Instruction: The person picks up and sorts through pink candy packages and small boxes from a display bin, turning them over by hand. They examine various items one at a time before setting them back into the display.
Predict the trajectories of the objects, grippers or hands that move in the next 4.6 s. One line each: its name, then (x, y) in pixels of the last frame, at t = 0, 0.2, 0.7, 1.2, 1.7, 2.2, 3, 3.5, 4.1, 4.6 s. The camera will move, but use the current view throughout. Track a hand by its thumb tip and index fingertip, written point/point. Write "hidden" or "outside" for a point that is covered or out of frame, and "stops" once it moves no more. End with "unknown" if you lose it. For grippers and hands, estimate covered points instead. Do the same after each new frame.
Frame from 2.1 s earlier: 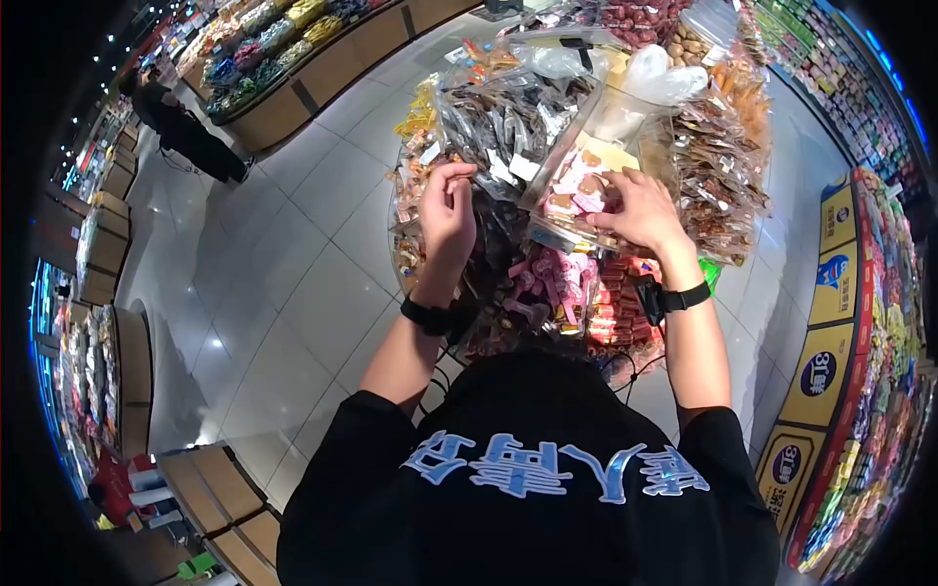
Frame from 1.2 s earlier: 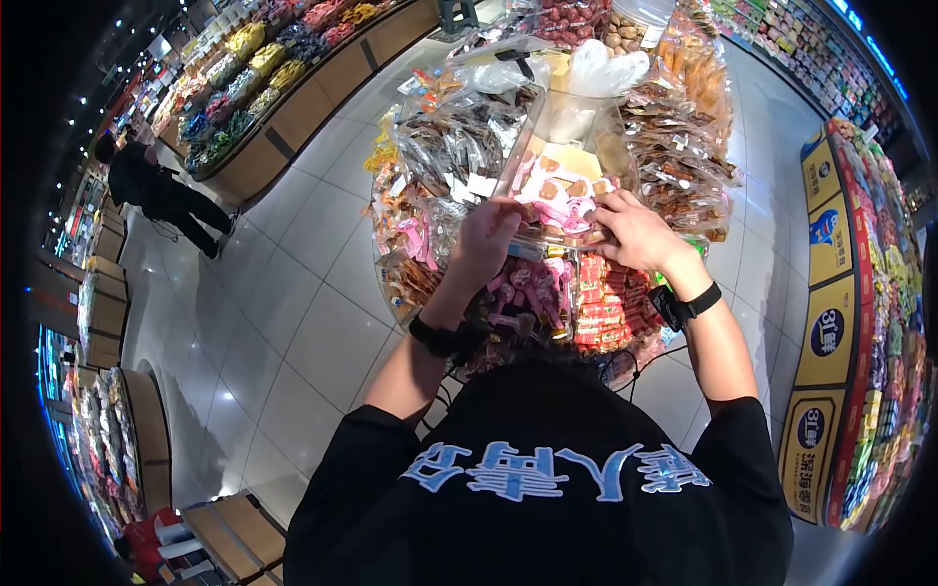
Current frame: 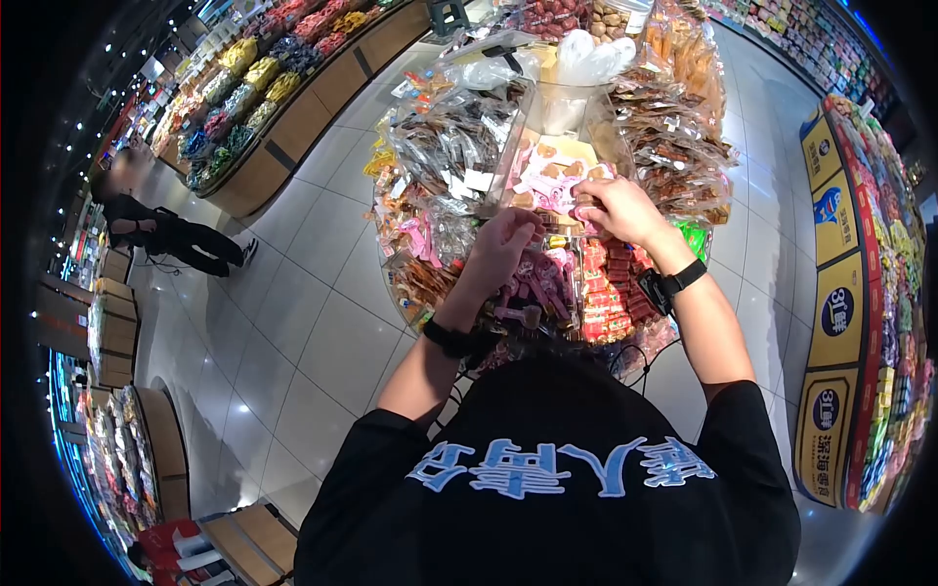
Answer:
bunch of pink lollipop packets: (585, 202) (589, 194) (569, 187) (572, 190) (584, 171) (580, 182) (584, 187) (589, 186) (585, 183) (598, 185)
left hand: (530, 226)/(539, 224) (524, 227)/(533, 225) (510, 168)/(577, 203) (552, 210)/(583, 208) (559, 199)/(568, 201) (562, 189)/(566, 173) (579, 208)/(575, 177) (583, 213)/(572, 174) (581, 206)/(562, 167) (575, 207)/(570, 182)
right hand: (584, 213)/(580, 192) (591, 184)/(594, 163) (570, 184)/(564, 162) (567, 194)/(561, 177) (612, 148)/(608, 139) (599, 178)/(592, 170) (586, 176)/(604, 149) (585, 171)/(617, 135) (630, 168)/(619, 155) (598, 175)/(605, 170)

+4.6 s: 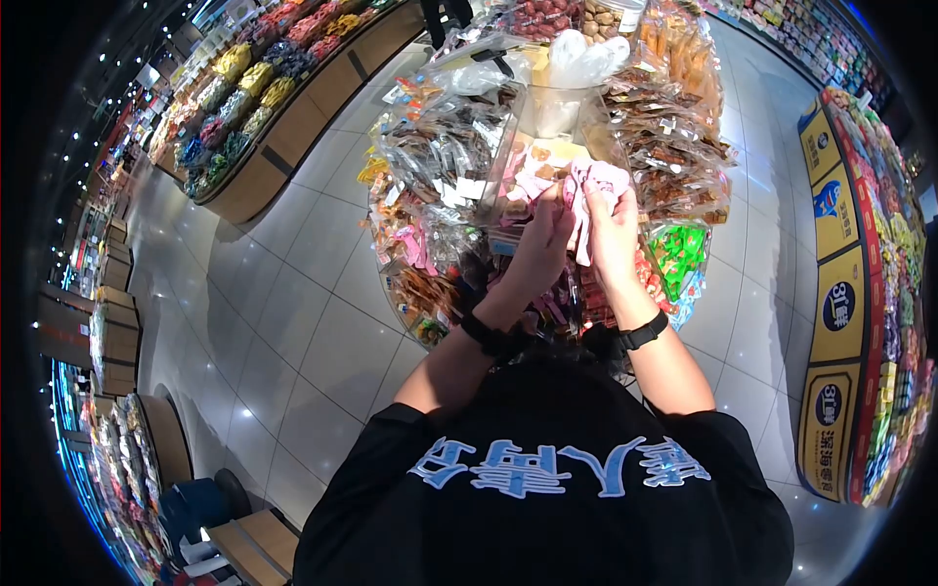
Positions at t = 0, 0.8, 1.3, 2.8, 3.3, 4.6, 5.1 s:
bunch of pink lollipop packets: (592, 192) (591, 199) (597, 213) (553, 269) (535, 279) stops
left hand: (568, 216)/(563, 189) (565, 205)/(577, 184) (590, 230)/(592, 208) (489, 310)/(499, 335) (514, 334)/(521, 335) (498, 326)/(503, 335) (491, 323)/(495, 334)
right hand: (592, 182)/(598, 176) (588, 198)/(603, 186) (595, 213)/(597, 200) (535, 259)/(558, 253) (508, 276)/(531, 250) (520, 223)/(524, 171) (512, 222)/(523, 189)

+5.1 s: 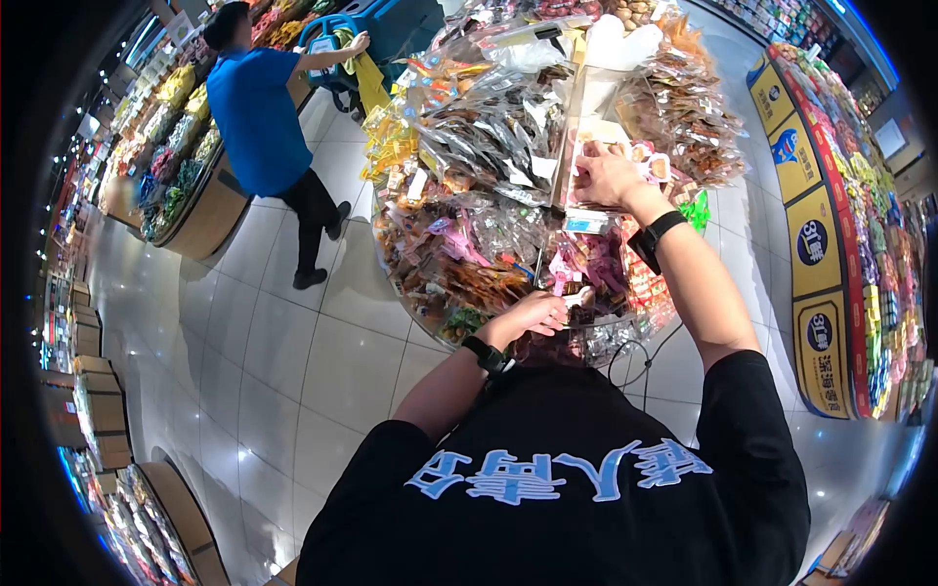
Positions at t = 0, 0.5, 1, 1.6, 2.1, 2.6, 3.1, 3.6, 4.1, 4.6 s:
bunch of pink lollipop packets: (589, 173) (594, 172) (600, 162) (644, 141) (661, 166) (640, 152) (632, 145) (635, 154) (637, 164) (620, 185)
left hand: (563, 303)/(565, 313) (567, 302)/(568, 309) (571, 297)/(575, 308) (619, 284)/(628, 295) (626, 179)/(654, 194) (610, 150)/(640, 148) (597, 123)/(625, 122) (623, 137)/(640, 138) (613, 135)/(623, 135) (621, 139)/(635, 147)
right hand: (577, 199)/(577, 167) (581, 195)/(588, 181) (607, 163)/(612, 152) (665, 120)/(666, 118) (675, 165)/(679, 155) (646, 168)/(646, 135) (644, 147)/(640, 124) (644, 151)/(637, 135) (661, 173)/(671, 147) (626, 310)/(615, 301)

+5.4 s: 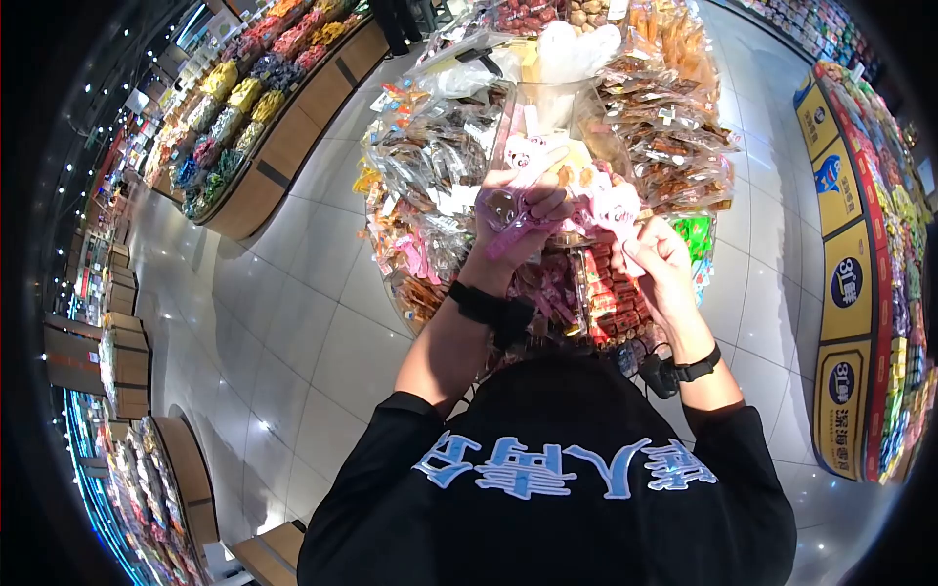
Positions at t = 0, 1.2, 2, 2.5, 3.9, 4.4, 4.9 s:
bunch of pink lollipop packets: (519, 217) (565, 221) (591, 213) (598, 217) (599, 184) (583, 207) (556, 248)
left hand: (508, 166)/(525, 190) (527, 180)/(556, 173) (564, 206)/(546, 171) (541, 165)/(570, 186) (574, 202)/(579, 221) (593, 240)/(606, 216) (572, 288)/(582, 289)
right hand: (628, 244)/(640, 252) (566, 232)/(556, 222) (576, 226)/(592, 194) (570, 224)/(580, 208) (647, 197)/(638, 193) (588, 226)/(607, 191) (568, 249)/(573, 216)

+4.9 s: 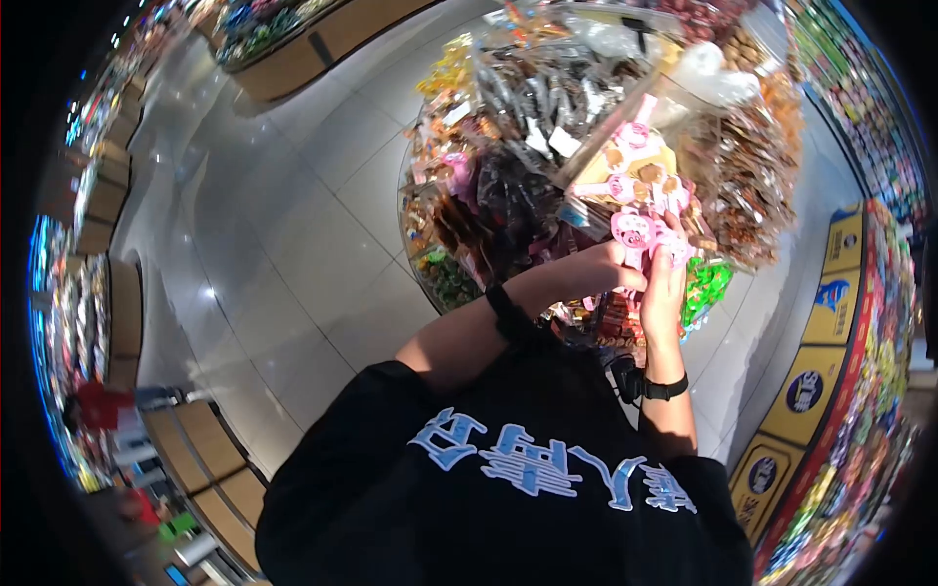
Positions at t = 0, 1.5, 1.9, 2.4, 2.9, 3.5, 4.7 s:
bunch of pink lollipop packets: (645, 237) (471, 218) (465, 222) (470, 227) (469, 226) (474, 220) (474, 220)
left hand: (643, 281)/(648, 286) (441, 223)/(447, 224) (460, 229)/(462, 225) (462, 229)/(461, 230) (464, 224)/(460, 238) (463, 199)/(452, 218) (597, 191)/(593, 203)
right hand: (652, 243)/(662, 216) (480, 230)/(494, 214) (469, 243)/(485, 219) (472, 249)/(481, 226) (474, 267)/(489, 235) (624, 203)/(662, 177) (608, 207)/(634, 188)

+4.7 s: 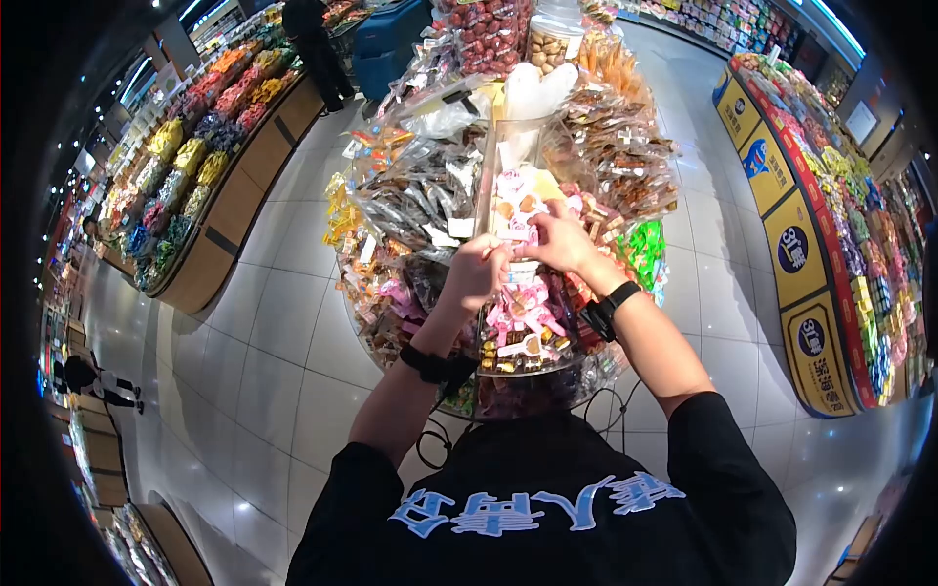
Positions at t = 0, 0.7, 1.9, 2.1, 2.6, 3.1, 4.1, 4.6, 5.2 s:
bunch of pink lollipop packets: (525, 223) (537, 220) (572, 184) (571, 184) (553, 213) (565, 210) (515, 205) (548, 235) (514, 266)
left hand: (504, 249)/(507, 259) (530, 235)/(534, 248) (533, 219)/(536, 198) (525, 204)/(535, 199) (514, 195)/(546, 214) (543, 210)/(555, 212) (502, 193)/(515, 189) (543, 215)/(557, 219) (525, 270)/(519, 253)
right hand: (523, 252)/(532, 222) (543, 229)/(547, 211) (572, 186)/(573, 171) (568, 195)/(572, 175) (575, 186)/(575, 170) (595, 186)/(592, 183) (579, 220)/(566, 221) (580, 231)/(558, 192) (543, 219)/(518, 198)

